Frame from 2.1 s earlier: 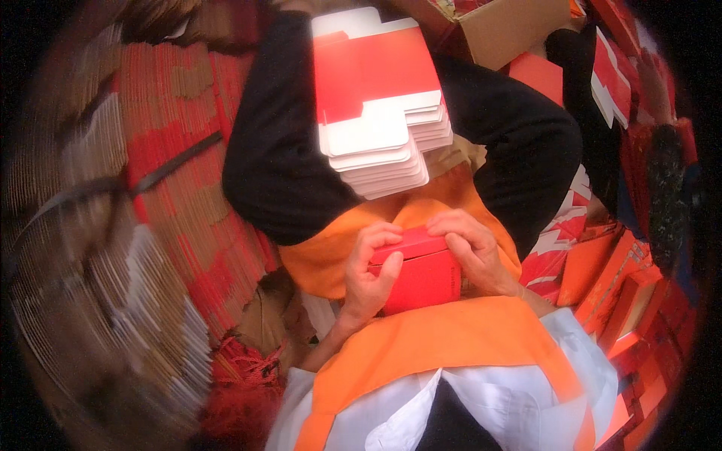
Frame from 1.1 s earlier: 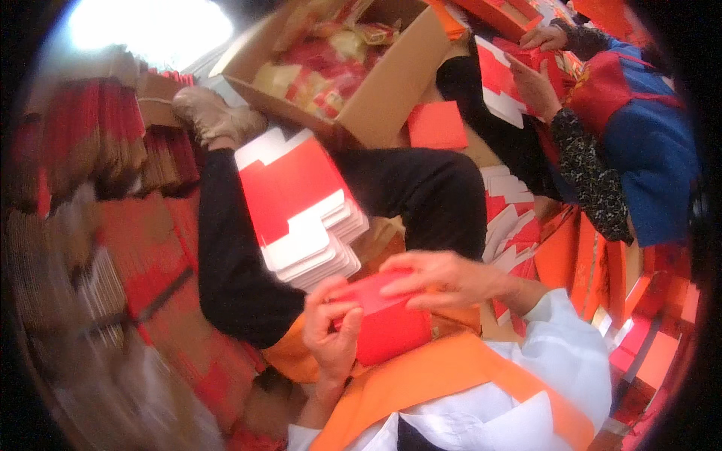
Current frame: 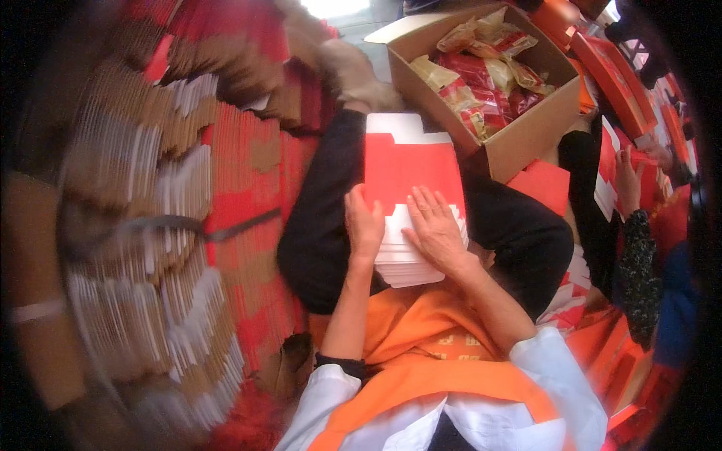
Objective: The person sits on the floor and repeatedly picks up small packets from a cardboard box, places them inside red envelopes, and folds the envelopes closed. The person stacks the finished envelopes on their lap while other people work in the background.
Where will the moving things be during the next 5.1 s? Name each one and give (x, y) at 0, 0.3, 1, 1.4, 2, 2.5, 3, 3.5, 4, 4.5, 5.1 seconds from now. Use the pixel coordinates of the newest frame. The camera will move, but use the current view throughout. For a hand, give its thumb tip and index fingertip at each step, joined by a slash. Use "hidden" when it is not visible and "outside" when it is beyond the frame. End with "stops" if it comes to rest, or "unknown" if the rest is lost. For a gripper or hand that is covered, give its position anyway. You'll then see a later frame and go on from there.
red paper envelope box: (508, 211) (517, 187) stops
red paper envelope box: (411, 176) (401, 177) (434, 258) (465, 260) (448, 275) (414, 300) (427, 336) (428, 341) (434, 344) (438, 338) (431, 312)
left hand: (377, 198)/(362, 184) (371, 173)/(375, 171) (409, 265)/(412, 244) (403, 277)/(406, 259) (424, 278)/(418, 261) (396, 309)/(378, 285) (392, 309)/(393, 291) (389, 314)/(377, 308) (411, 315)/(411, 302) (411, 314)/(415, 305) (426, 306)/(410, 277)
right hand: (406, 228)/(412, 198) (425, 242)/(417, 225) (430, 292)/(433, 268) (434, 344)/(422, 324) (468, 288)/(453, 268) (484, 319)/(467, 311) (440, 317)/(439, 322) (442, 313)/(450, 309) (453, 309)/(449, 297) (462, 300)/(450, 301) (458, 219)/(452, 212)

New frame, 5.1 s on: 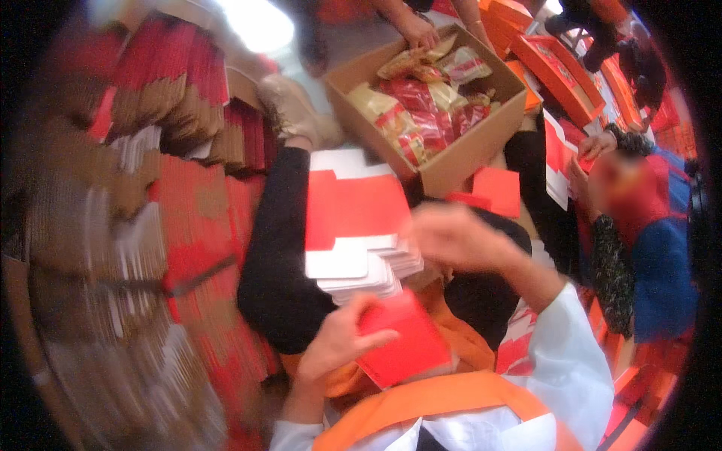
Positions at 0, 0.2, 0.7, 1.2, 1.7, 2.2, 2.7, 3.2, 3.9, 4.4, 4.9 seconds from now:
red paper envelope box: (400, 338) (314, 274) (318, 266) (366, 262) (361, 281) (407, 365) stops
yellow and red snack packet: (378, 110) (378, 110) (385, 81) (433, 246) (384, 239) (398, 349) hidden hidden hidden hidden hidden
left hand: (395, 333)/(375, 307) (267, 294)/(261, 280) (278, 286)/(271, 274) (323, 283)/(312, 262) (329, 302)/(333, 283) (371, 343)/(387, 336) (389, 373)/(368, 360) (385, 357)/(385, 347) (384, 361)/(383, 351) stops
right hand: (414, 246)/(407, 239) (393, 99)/(401, 100) (399, 85)/(406, 86) (420, 237)/(405, 204) (398, 314)/(400, 264) (424, 358)/(413, 339) (429, 362)/(437, 336) (426, 346)/(419, 335) (425, 342)/(413, 338) stops

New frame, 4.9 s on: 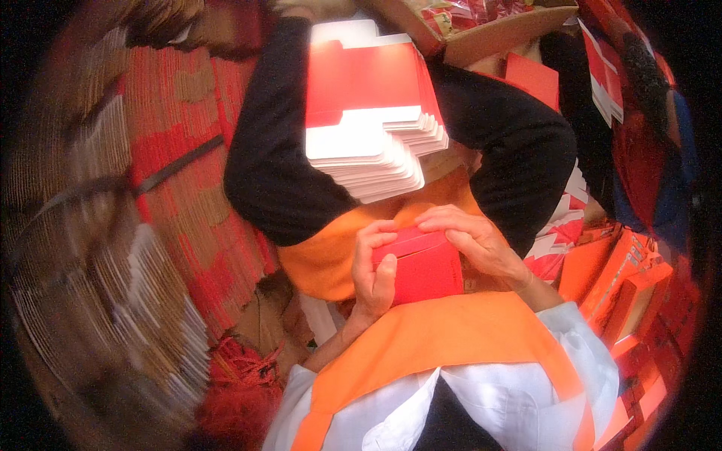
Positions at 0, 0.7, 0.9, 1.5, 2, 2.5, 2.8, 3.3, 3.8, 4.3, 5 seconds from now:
left hand: (392, 257)/(392, 241) (395, 255)/(393, 237) (395, 255)/(393, 238) (397, 254)/(398, 240) (398, 256)/(402, 247) (400, 257)/(400, 246) (400, 256)/(401, 246) (400, 257)/(401, 246) (420, 256)/(417, 248) (423, 256)/(414, 252) (426, 261)/(420, 261)
right hand: (451, 238)/(428, 233) (449, 230)/(428, 224) (448, 228)/(428, 224) (450, 233)/(430, 230) (459, 249)/(438, 242) (448, 246)/(437, 238) (447, 245)/(437, 239) (446, 240)/(435, 237) (444, 232)/(426, 229) (442, 233)/(425, 234) (452, 256)/(440, 249)

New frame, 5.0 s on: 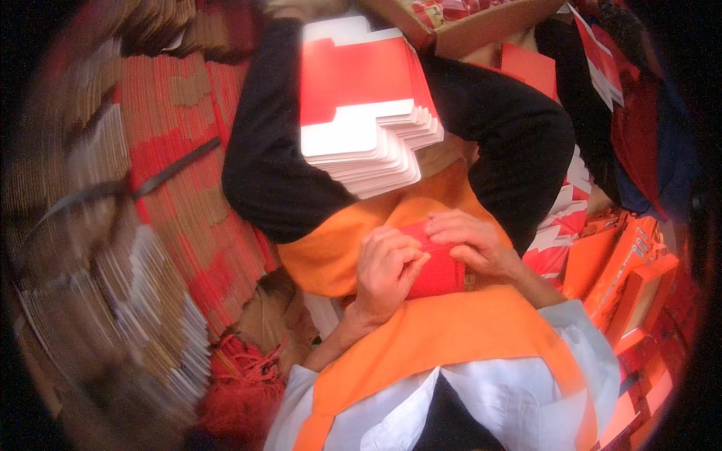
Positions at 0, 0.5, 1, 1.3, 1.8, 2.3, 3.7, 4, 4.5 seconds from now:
red paper envelope box: (431, 260) (420, 260) (573, 83) (524, 66) (515, 67) (510, 64) (534, 66) stops
red paper envelope box: (359, 76) (359, 76) (359, 76) (359, 76) (359, 76) (359, 76) (371, 96) (422, 135) (388, 180)
left hand: (422, 255)/(415, 255) (395, 258)/(390, 249) (333, 183)/(331, 164) (330, 169)/(325, 150) (349, 180)/(350, 165) (356, 187)/(358, 176) (362, 153)/(362, 143) (382, 171)/(372, 151) (378, 203)/(367, 187)
right hand: (448, 250)/(436, 243) (442, 249)/(432, 238) (620, 111)/(612, 93) (556, 79)/(559, 76) (538, 105)/(546, 99) (534, 102)/(536, 93) (448, 132)/(426, 123) (453, 173)/(436, 150) (446, 268)/(430, 271)

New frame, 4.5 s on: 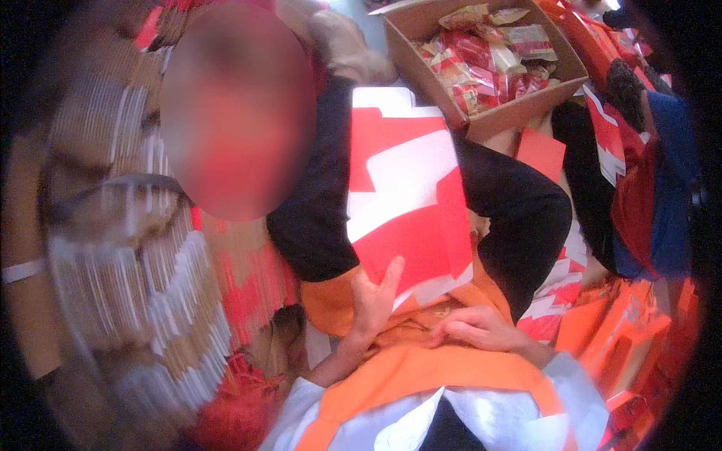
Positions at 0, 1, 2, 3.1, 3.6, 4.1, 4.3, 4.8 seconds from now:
red paper envelope box: (413, 241) (431, 308) (437, 308) (360, 208) (374, 194) (399, 192) (376, 193) (429, 272)
yellow and red snack packet: hidden hidden hidden (437, 62) (444, 41) (446, 131) (439, 160) (419, 234)
left hand: (404, 259)/(396, 245) (412, 299)/(400, 286) (407, 287)/(407, 275) (309, 221)/(300, 206) (329, 204)/(325, 193) (353, 211)/(341, 193) (330, 217)/(330, 199) (362, 275)/(365, 249)
right hand: (453, 320)/(438, 322) (457, 279)/(459, 253) (466, 270)/(451, 269) (437, 71)/(450, 63) (452, 53)/(465, 42) (456, 160)/(455, 122) (467, 168)/(455, 142) (457, 262)/(451, 227)

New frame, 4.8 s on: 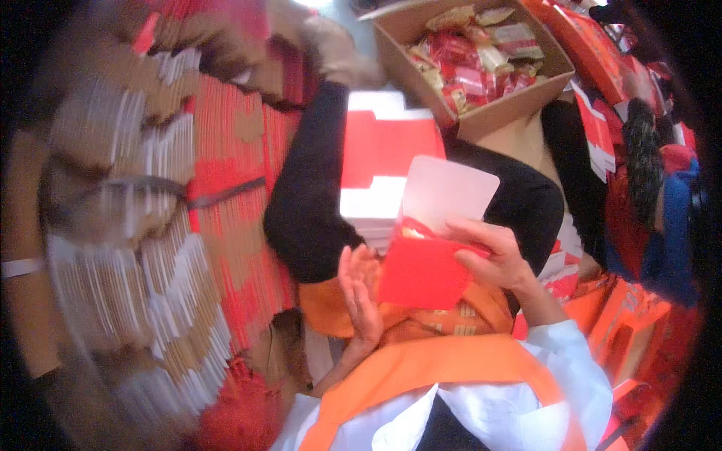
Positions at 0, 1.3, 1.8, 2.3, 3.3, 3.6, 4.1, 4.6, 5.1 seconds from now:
red paper envelope box: (426, 268) (421, 314) (424, 313) (511, 208) (535, 155) stops
red paper envelope box: (389, 148) (389, 148) (389, 148) (389, 148) (399, 151) (399, 144) (438, 205) (403, 237) (429, 304)
left hand: (361, 275)/(362, 249) (404, 300)/(404, 290) (404, 305)/(403, 298) (377, 260)/(377, 237) (375, 167)/(350, 150) (361, 164)/(377, 161) (410, 223)/(405, 211) (389, 260)/(382, 243) (402, 296)/(394, 267)
right hand: (454, 258)/(447, 223) (446, 292)/(442, 284) (451, 295)/(437, 291) (563, 217)/(558, 198) (412, 212)/(408, 189) (434, 207)/(427, 201) (452, 242)/(445, 223) (486, 294)/(471, 288) (454, 274)/(447, 268)

